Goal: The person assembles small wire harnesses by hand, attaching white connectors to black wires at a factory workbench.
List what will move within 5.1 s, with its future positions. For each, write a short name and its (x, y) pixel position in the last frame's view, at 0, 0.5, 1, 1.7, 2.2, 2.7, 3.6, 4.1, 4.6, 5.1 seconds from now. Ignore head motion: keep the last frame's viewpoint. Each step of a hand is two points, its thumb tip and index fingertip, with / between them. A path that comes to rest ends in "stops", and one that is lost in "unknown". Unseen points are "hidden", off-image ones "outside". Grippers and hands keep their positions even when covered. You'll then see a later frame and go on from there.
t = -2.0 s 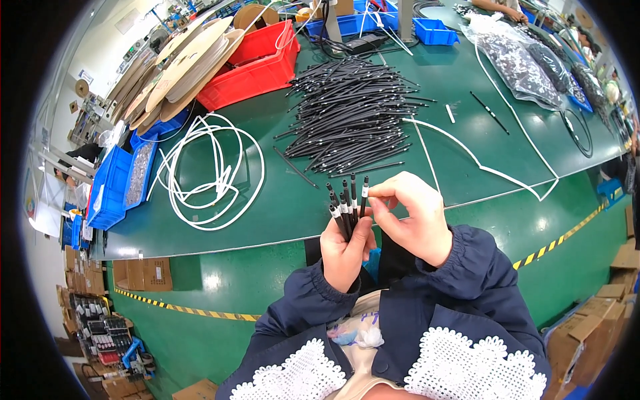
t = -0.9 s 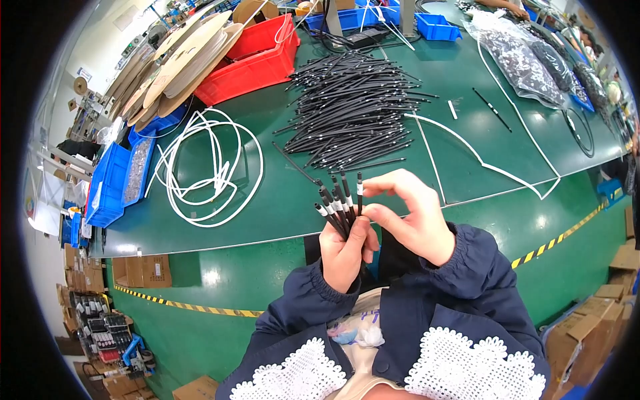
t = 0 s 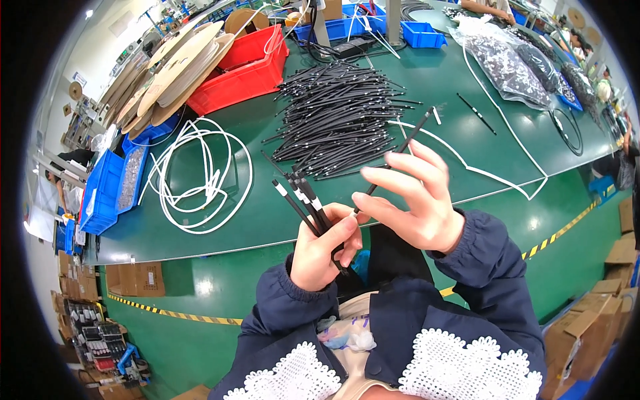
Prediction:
bundle of black wires with white labels: (315, 215) (318, 217) (316, 223) (317, 213) (309, 225) (315, 226) (315, 230) (315, 228) (307, 235) (322, 291)
single black wire with white label: (395, 160) (367, 148) (378, 152) (354, 173) (337, 187) (361, 144) (382, 150) (370, 144) (325, 175) (428, 281)
left hand: (349, 218)/(358, 218) (355, 219)/(358, 216) (360, 225)/(361, 221) (354, 210)/(355, 222) (342, 221)/(346, 224) (354, 226)/(360, 227) (361, 233)/(364, 226) (358, 231)/(364, 226) (348, 234)/(360, 219) (353, 247)/(357, 243)
right hand: (380, 204)/(368, 194) (369, 212)/(368, 200) (375, 220)/(370, 209) (368, 214)/(365, 204) (363, 232)/(368, 220) (374, 218)/(367, 209) (376, 228)/(372, 218) (378, 227)/(375, 214) (373, 229)/(365, 215) (373, 253)/(368, 243)

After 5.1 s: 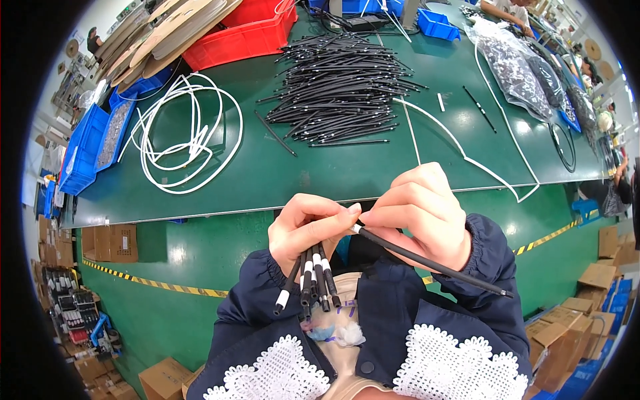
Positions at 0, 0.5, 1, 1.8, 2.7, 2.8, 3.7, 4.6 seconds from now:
bundle of black wires with white labels: (312, 265) (313, 276) (316, 282) (300, 231) (299, 214) (298, 218) (298, 221) (297, 279)
single black wire with white label: (430, 263) (430, 273) (426, 291) (361, 213) (383, 128) (390, 134) (395, 176) (432, 280)
left hand: (350, 219)/(358, 213) (350, 225)/(357, 227) (353, 231)/(361, 231) (345, 222)/(352, 208) (347, 219)/(355, 212) (348, 220)/(354, 212) (346, 225)/(353, 219) (355, 248)/(360, 236)
right hand: (373, 227)/(373, 213) (379, 238)/(376, 224) (385, 239)/(379, 232) (384, 222)/(382, 214) (373, 211)/(370, 199) (373, 212)/(370, 201) (366, 219)/(361, 204) (382, 247)/(367, 231)

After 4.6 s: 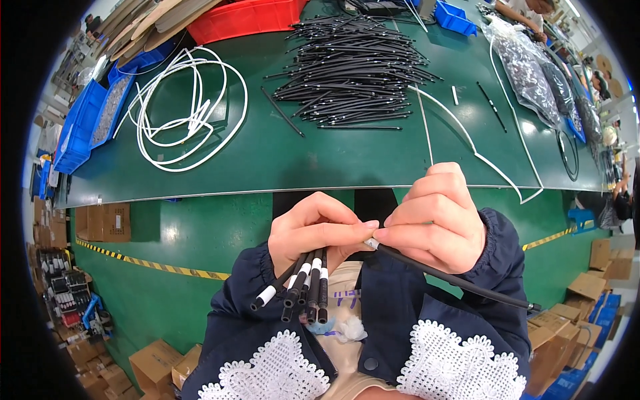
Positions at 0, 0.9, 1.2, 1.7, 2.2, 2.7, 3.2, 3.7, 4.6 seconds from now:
bundle of black wires with white labels: (306, 272) (309, 263) (307, 218) (315, 215) (318, 214) (289, 199) (308, 200) (316, 200) (292, 210)
single black wire with white label: (450, 279) (449, 298) (422, 221) (403, 134) (401, 189) (344, 230) (360, 242) (370, 239) (349, 210)
left hand: (369, 240)/(379, 228) (365, 242)/(379, 231) (364, 237)/(375, 231) (372, 229)/(378, 211) (361, 214)/(363, 202) (329, 196)/(341, 199) (339, 195)/(346, 205) (348, 187)/(355, 200) (335, 202)/(350, 197)
right hand: (399, 241)/(388, 224) (400, 237)/(392, 230) (402, 221)/(395, 210) (388, 180)/(384, 175) (411, 201)/(410, 186) (358, 243)/(351, 222) (387, 224)/(368, 197) (381, 203)/(369, 192) (358, 217)/(367, 200)

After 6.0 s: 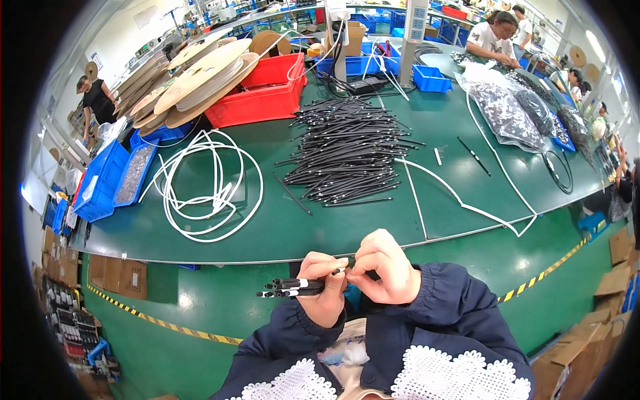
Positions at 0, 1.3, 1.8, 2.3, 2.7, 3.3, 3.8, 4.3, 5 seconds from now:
bundle of black wires with white labels: (305, 287) (298, 162) (303, 155) (305, 158) (306, 157) (300, 152) (300, 153) (299, 154) (335, 198)
single black wire with white label: (342, 272) (329, 150) (329, 152) (312, 122) (317, 121) (361, 127) (358, 127) (356, 123) (357, 187)
left hand: (342, 270)/(343, 265) (324, 154)/(326, 149) (323, 155)/(328, 156) (317, 157)/(319, 156) (319, 157)/(320, 154) (328, 156)/(327, 151) (329, 157)/(324, 152) (328, 155)/(325, 153) (364, 206)/(352, 177)
right hand: (349, 276)/(356, 270) (347, 156)/(337, 141) (342, 143)/(331, 129) (330, 146)/(326, 134) (327, 148)/(330, 136) (337, 148)/(337, 139) (338, 147)/(334, 135) (358, 151)/(349, 137) (357, 196)/(352, 192)

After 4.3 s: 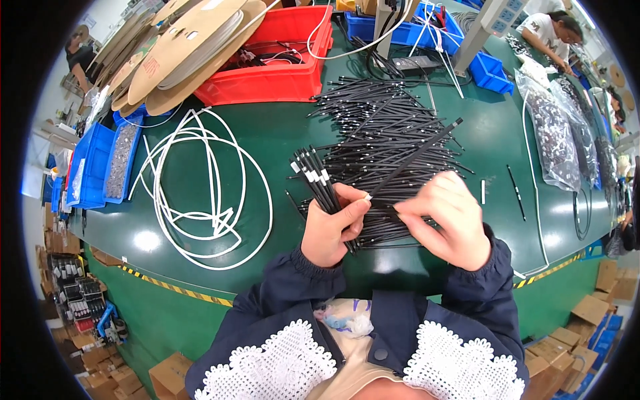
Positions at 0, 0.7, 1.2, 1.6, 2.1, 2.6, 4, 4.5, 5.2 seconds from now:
bundle of black wires with white labels: (325, 194) (365, 247) (377, 261) (377, 253) (380, 260) stops
single black wire with white label: (412, 160) (394, 244) hidden hidden hidden hidden hidden hidden hidden
left hand: (366, 203)/(362, 196) (396, 261)/(389, 222) (389, 258)/(395, 253) (390, 261)/(402, 259) (397, 267)/(404, 250) (399, 272)/(406, 254) (393, 275)/(404, 258) (399, 278)/(408, 259) (396, 272)/(404, 256)
right hand: (411, 224)/(406, 211) (392, 254)/(387, 247) (389, 276)/(382, 250) (400, 257)/(392, 246) (397, 262)/(395, 254) (407, 263)/(400, 257) (389, 274)/(386, 265) (387, 266)/(384, 257) (387, 267)/(385, 256)

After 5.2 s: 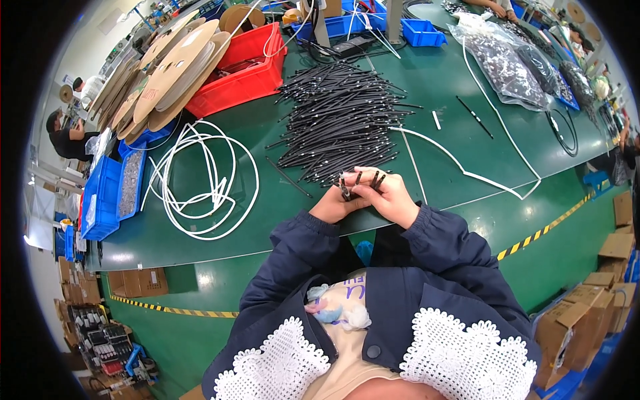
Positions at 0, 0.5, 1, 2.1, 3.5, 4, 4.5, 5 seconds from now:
bundle of black wires with white labels: (350, 189) (353, 189) (357, 189) (357, 191) (357, 187) (342, 175) (346, 171) (344, 170)
left hand: (371, 202)/(374, 187) (364, 206)/(371, 189) (369, 199)/(375, 189) (375, 207)/(381, 190) (369, 204)/(375, 194) (356, 178)/(363, 181) (360, 175)/(364, 173) (356, 174)/(360, 180)
right hand: (355, 191)/(349, 181) (355, 196)/(345, 179) (353, 180)/(348, 179) (348, 200)/(338, 198) (354, 199)/(338, 194) (355, 165)/(357, 142) (337, 161)/(337, 150) (340, 174)/(344, 162)

